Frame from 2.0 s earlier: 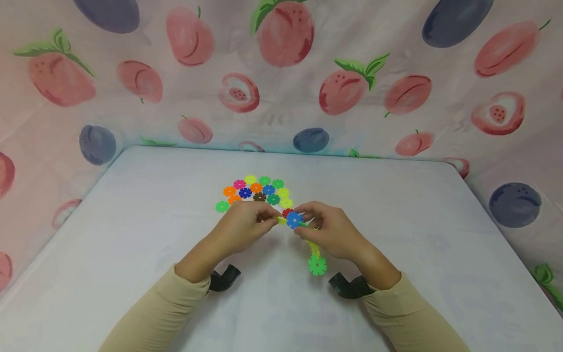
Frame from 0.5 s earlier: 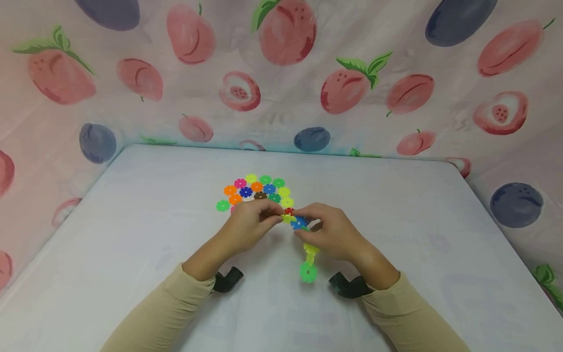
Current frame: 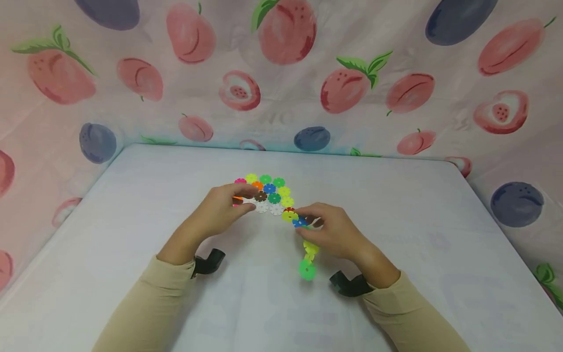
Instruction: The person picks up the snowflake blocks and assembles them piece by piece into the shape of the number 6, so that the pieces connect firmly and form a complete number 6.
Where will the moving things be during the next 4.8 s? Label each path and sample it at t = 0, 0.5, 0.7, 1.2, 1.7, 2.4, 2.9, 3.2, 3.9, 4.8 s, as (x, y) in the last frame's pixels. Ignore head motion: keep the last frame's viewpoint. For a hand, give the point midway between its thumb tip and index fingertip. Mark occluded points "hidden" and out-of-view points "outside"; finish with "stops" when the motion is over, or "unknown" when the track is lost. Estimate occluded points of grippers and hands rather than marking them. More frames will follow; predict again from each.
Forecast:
pink snowflake block: hidden (238, 210) (240, 211) (240, 213) (240, 215) (242, 220) (242, 221) (250, 212) (271, 212) (277, 218)
left hand: (259, 201) (244, 211) (244, 214) (245, 217) (243, 215) (245, 219) (245, 220) (256, 217) (275, 212) (280, 218)

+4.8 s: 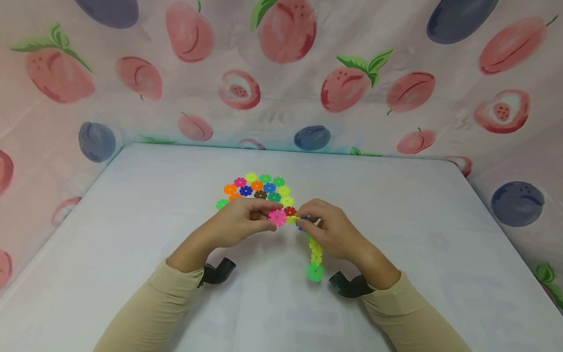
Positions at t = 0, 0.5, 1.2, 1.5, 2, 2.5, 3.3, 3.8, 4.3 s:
chain of linked snowflake blocks: (315, 247) (315, 248) (316, 249) (309, 250) (316, 247) (323, 243) (328, 243) stops
yellow snowflake block: (293, 218) (293, 221) (295, 219) (295, 221) (308, 218) (315, 214) (320, 215) stops
pink snowflake block: (277, 217) (278, 220) (281, 217) (285, 215) (298, 212) (308, 208) (312, 209) stops
red snowflake block: (289, 211) (289, 211) (289, 211) (289, 211) (289, 211) (289, 211) (292, 229) stops
left hand: (280, 217) (281, 220) (285, 219) (284, 216) (279, 214) (285, 215) (292, 227) (297, 227) (294, 231)
right hand: (296, 222) (296, 224) (296, 222) (295, 223) (302, 214) (310, 211) (315, 211) stops

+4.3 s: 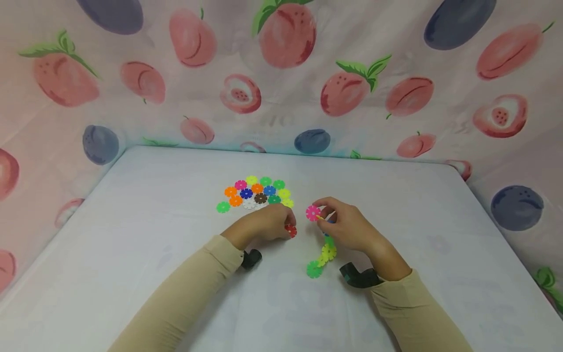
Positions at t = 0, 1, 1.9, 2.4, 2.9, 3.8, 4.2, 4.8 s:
chain of linked snowflake blocks: (330, 245) (321, 247) (320, 250) (317, 249) (314, 251) stops
red snowflake block: (291, 231) (293, 213) (295, 213) (299, 213) (305, 213) stops
white snowflake block: hidden hidden hidden hidden (276, 210) (274, 219) (272, 227) (273, 220)
left hand: (294, 233) (296, 216) (298, 216) (296, 214) (282, 211) (277, 224) (275, 226) (277, 221)
right hand: (316, 215) (308, 216) (304, 219) (306, 217) (308, 219) stops

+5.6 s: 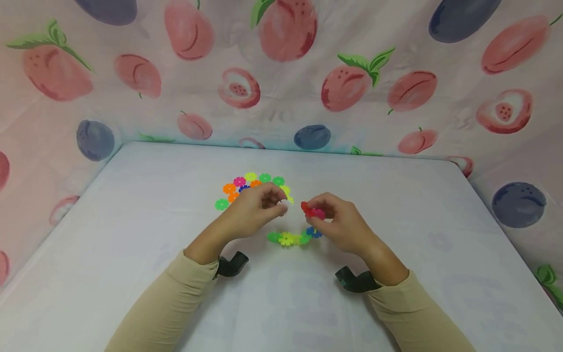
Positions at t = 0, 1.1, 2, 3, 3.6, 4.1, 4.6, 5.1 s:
red snowflake block: (308, 209) (304, 214) (304, 222) (311, 213) stops
white snowflake block: (285, 204) (291, 209) (294, 214) (301, 204) stops
white snowflake block: (263, 205) (263, 205) (263, 205) (263, 205) (261, 215) (261, 223) (259, 223) (267, 205)
left hand: (288, 206) (291, 210) (293, 217) (266, 202) (263, 214) (265, 222) (262, 224) (272, 210)
right hand: (308, 214) (302, 218) (300, 221) (307, 213) stops

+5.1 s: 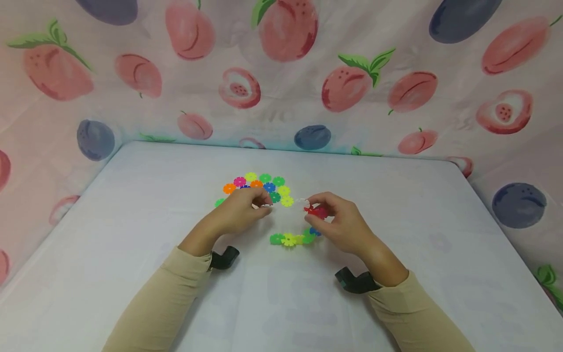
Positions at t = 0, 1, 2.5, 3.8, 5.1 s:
red snowflake block: (313, 211) (318, 214) hidden (330, 216) (330, 216)
white snowflake block: (302, 200) (304, 202) (310, 209) (322, 209) (321, 208)
white snowflake block: (267, 205) (289, 206) (296, 211) (309, 209) (308, 209)
green snowflake block: (219, 202) (219, 202) (219, 202) (225, 200) (244, 200)
left hand: (272, 210) (291, 212) (298, 211) (231, 199) (248, 196)

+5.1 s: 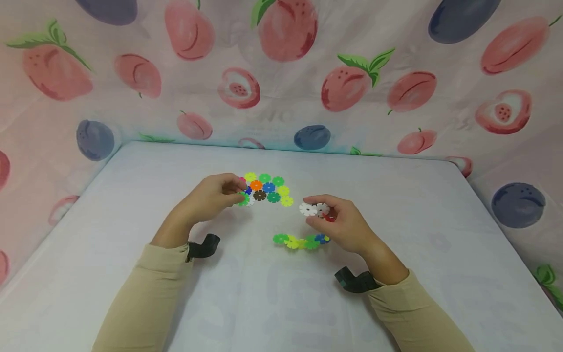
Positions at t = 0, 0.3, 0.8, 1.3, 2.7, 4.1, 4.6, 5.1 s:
green snowflake block: (244, 200) (271, 210) (288, 211) stops
left hand: (248, 196) (271, 206) (285, 210) (287, 212) stops

